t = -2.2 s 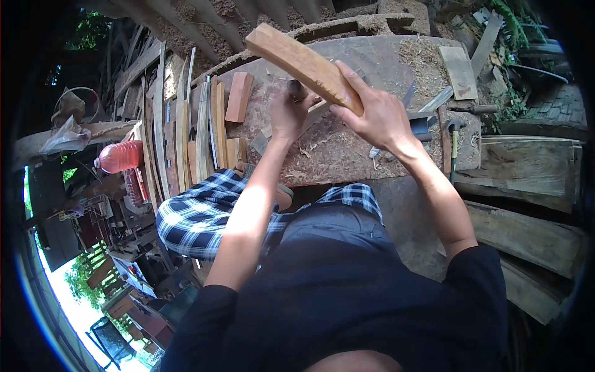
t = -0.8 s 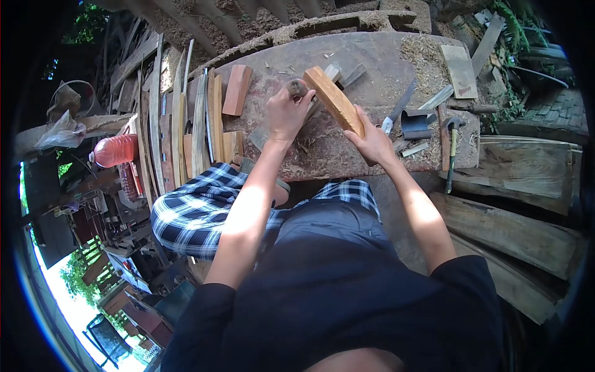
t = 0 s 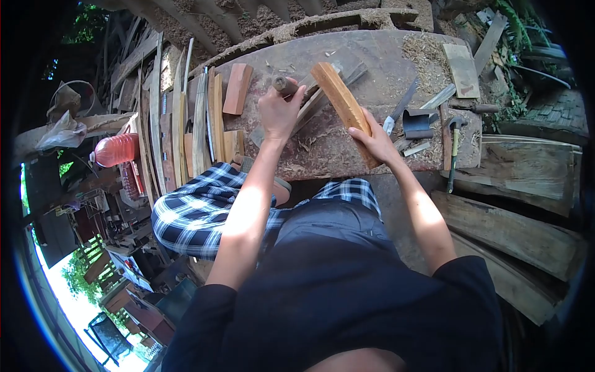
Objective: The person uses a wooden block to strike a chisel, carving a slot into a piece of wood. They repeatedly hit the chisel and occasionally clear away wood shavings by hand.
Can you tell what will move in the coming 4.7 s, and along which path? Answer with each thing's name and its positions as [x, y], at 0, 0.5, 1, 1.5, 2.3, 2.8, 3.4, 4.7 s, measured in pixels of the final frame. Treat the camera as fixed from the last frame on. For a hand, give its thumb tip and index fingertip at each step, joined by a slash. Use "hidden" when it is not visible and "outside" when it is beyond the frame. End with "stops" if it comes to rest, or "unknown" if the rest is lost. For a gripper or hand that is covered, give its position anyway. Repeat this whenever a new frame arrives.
orange-brown wooden striking block: [345, 108] [344, 107] [295, 71] [338, 86] [329, 62] [287, 61] [340, 100] [356, 93]
narrow chisel with dark handle: [286, 89] [292, 87] [291, 96] [282, 93] [296, 85] [298, 92] [281, 84] [268, 88]
left hand: [302, 88]/[294, 85] [309, 87]/[298, 86] [308, 92]/[299, 89] [297, 88]/[291, 88] [311, 85]/[298, 85] [314, 89]/[306, 88] [298, 83]/[290, 81] [278, 82]/[268, 84]
right hand: [350, 130]/[359, 108] [349, 130]/[361, 106] [328, 102]/[333, 48] [349, 112]/[362, 84] [342, 104]/[356, 60] [326, 103]/[328, 52] [350, 126]/[362, 98] [356, 118]/[374, 93]

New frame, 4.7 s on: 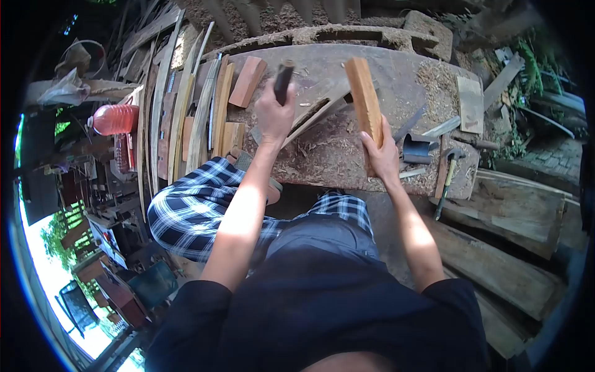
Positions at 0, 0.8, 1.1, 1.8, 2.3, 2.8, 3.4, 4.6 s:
orange-brown wooden striking block: [366, 110] [372, 123] [371, 124] [371, 124] [371, 124] [369, 116] [269, 30] [327, 99]
narrow chisel with dark handle: [282, 88] [297, 118] [288, 110] [259, 90] [278, 75] [294, 74] [283, 74] [257, 98]
pale slotted wood piece: [314, 115] [315, 107] [302, 97] [294, 111] stops
left hand: [293, 84]/[283, 84] [311, 127]/[304, 126] [289, 122]/[279, 108] [261, 67]/[261, 83] [294, 61]/[291, 78] [307, 65]/[303, 77] [302, 66]/[303, 66] [249, 74]/[249, 85]
right hand: [362, 134]/[383, 113] [366, 144]/[386, 126] [366, 144]/[386, 128] [365, 144]/[385, 127] [365, 145]/[385, 127] [364, 135]/[383, 119] [301, 82]/[307, 27] [335, 128]/[348, 98]

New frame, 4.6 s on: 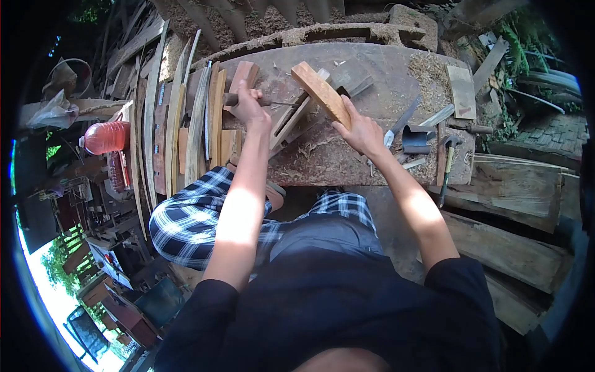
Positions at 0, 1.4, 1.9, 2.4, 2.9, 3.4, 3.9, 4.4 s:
orange-brown wooden striking block: [325, 98] [274, 53] [325, 104] [326, 103] [321, 95] [277, 71] [331, 106] [297, 68]
narrow chisel with dark handle: [256, 101] [287, 93] [267, 92] [279, 91] [278, 99] [281, 106] [279, 94] [275, 105]
left hand: [245, 77]/[246, 88] [305, 82]/[306, 80] [281, 74]/[280, 90] [294, 75]/[292, 89] [291, 80]/[289, 95] [295, 94]/[296, 97] [297, 77]/[293, 92] [288, 93]/[287, 104]
right hand: [336, 126]/[346, 95] [304, 101]/[309, 52] [332, 130]/[345, 102] [332, 129]/[346, 101] [328, 118]/[343, 90] [313, 123]/[315, 68] [338, 132]/[353, 104] [327, 119]/[340, 64]

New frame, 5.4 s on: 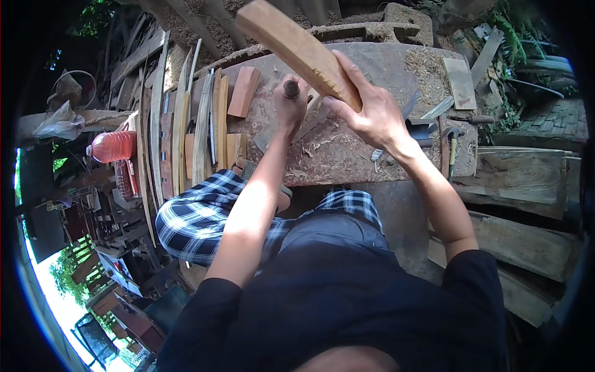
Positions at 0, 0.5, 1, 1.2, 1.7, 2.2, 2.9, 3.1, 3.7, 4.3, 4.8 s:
orange-brown wooden striking block: [302, 58] [296, 78] [331, 101] [331, 101] [327, 76] [309, 37] [294, 53] [321, 62] [326, 45] [307, 56] [331, 104]
narrow chisel with dark handle: [292, 91] [280, 95] [271, 95] [284, 82] [290, 79] [293, 74] [293, 81] [282, 81] [292, 80] [287, 85] [268, 95]
left hand: [304, 79]/[305, 83] [293, 78]/[297, 83] [273, 69]/[276, 88] [294, 60]/[294, 80] [304, 62]/[303, 80] [307, 67]/[310, 72] [312, 68]/[313, 66] [295, 63]/[295, 74] [304, 64]/[305, 79] [300, 71]/[300, 81] [267, 72]/[272, 87]
right hand: [328, 106]/[335, 52] [325, 113]/[327, 68] [338, 123]/[350, 97] [338, 123]/[350, 97] [333, 98]/[348, 73] [318, 76]/[331, 21] [319, 82]/[324, 37] [338, 85]/[344, 57] [333, 75]/[347, 41] [330, 91]/[338, 55] [342, 134]/[353, 106]

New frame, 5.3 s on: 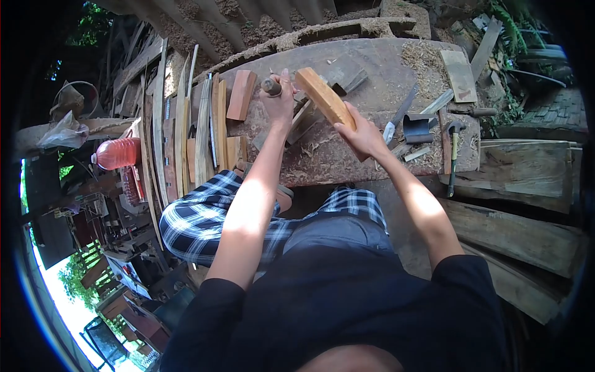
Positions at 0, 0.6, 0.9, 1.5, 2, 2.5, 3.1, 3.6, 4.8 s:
orange-brown wooden striking block: [328, 105] [267, 57] [326, 93] [329, 101] [319, 62] [290, 55] [329, 104] [325, 97] [287, 61]
narrow chisel with dark handle: [275, 88] [287, 95] [277, 97] [275, 83] [282, 77] [289, 87] [270, 94] [275, 91] [298, 97]
left hand: [286, 71]/[286, 85] [304, 86]/[305, 87] [290, 81]/[292, 95] [288, 65]/[287, 81] [298, 64]/[296, 77] [302, 80]/[305, 80] [277, 73]/[278, 90] [283, 69]/[285, 85] [311, 88]/[313, 84]
right hand: [337, 127]/[347, 99] [303, 103]/[304, 54] [332, 112]/[344, 86] [333, 121]/[347, 96] [322, 85]/[334, 56] [308, 95]/[315, 48] [337, 124]/[348, 100] [329, 115]/[340, 89] [315, 106]/[320, 58]

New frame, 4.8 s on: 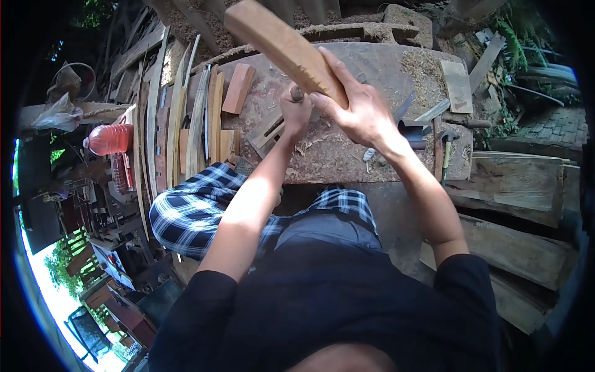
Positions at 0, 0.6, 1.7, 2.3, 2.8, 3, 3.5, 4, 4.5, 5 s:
orange-brown wooden striking block: [290, 58] [323, 106] [318, 109] [314, 112] [363, 106] [361, 117] [376, 115] stops
narrow chisel with dark handle: [297, 95] [268, 82] [261, 96] [257, 92] [332, 92] [354, 97] [354, 97] [366, 104] stops
pale slotted wood piece: [279, 128] [279, 128] [279, 128] [279, 128] [279, 128] [279, 128] [279, 128] [279, 128] [297, 116] [291, 110]
wide chisel with pale handle: [394, 154] [394, 154] [394, 154] [394, 154] [394, 154] [394, 154] [394, 154] [408, 155] [383, 136] [351, 134]
left hand: [310, 86]/[313, 83] [285, 65]/[286, 80] [281, 79]/[284, 90] [262, 71]/[265, 83] [338, 94]/[334, 93] [355, 104]/[347, 94] [352, 98]/[343, 90] [356, 102]/[347, 89] [289, 130]/[282, 110] [338, 123]/[346, 100]
right hand: [315, 104]/[324, 57] [333, 128]/[347, 103] [334, 132]/[347, 107] [331, 140]/[343, 110] [349, 136]/[373, 118] [360, 148]/[375, 129] [380, 161]/[388, 149] [401, 167]/[404, 162] [399, 168]/[396, 155] [373, 147]/[364, 134]

